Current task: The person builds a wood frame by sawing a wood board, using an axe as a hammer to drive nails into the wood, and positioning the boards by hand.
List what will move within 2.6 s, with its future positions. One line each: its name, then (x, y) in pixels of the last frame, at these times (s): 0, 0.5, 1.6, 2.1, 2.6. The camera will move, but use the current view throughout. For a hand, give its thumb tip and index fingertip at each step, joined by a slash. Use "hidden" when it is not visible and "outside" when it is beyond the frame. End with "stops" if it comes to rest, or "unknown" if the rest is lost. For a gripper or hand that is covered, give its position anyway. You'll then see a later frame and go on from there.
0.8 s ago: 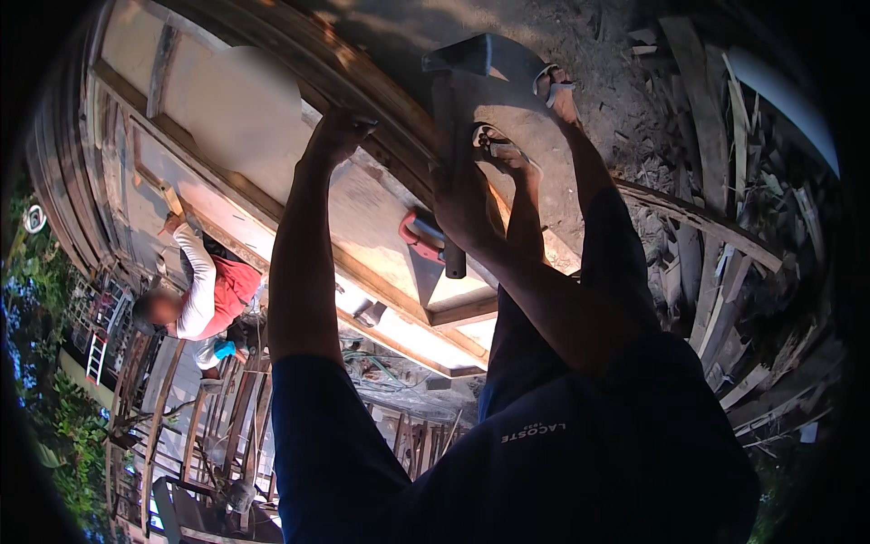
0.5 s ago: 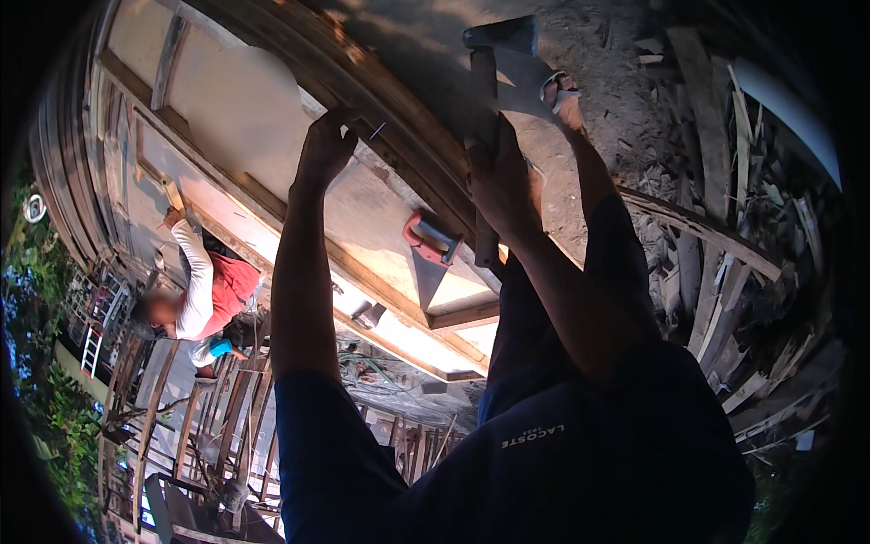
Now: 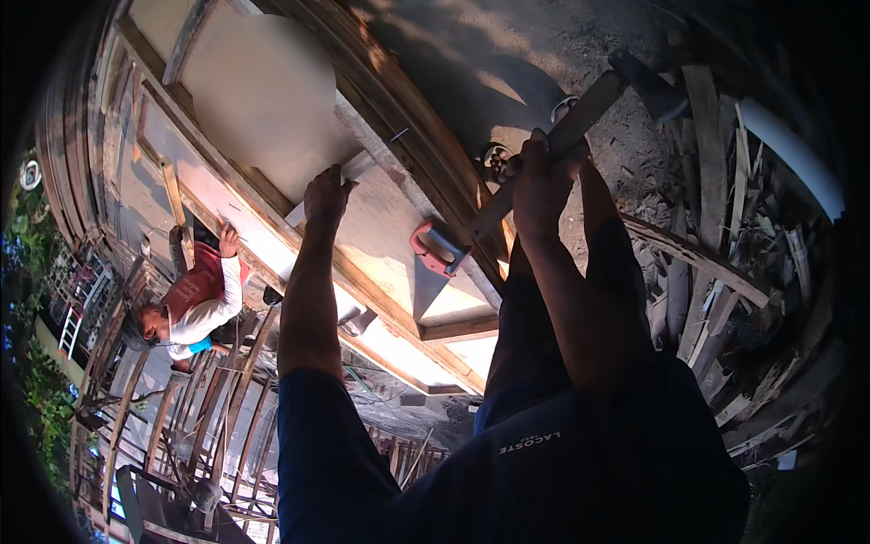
axe with wooden handle: (578, 122) (490, 146) (562, 124) (421, 188) (427, 185)
right hand: (525, 140)/(536, 133) (463, 180)/(482, 169) (514, 141)/(512, 155) (434, 189)/(437, 197) (419, 211)/(424, 214)

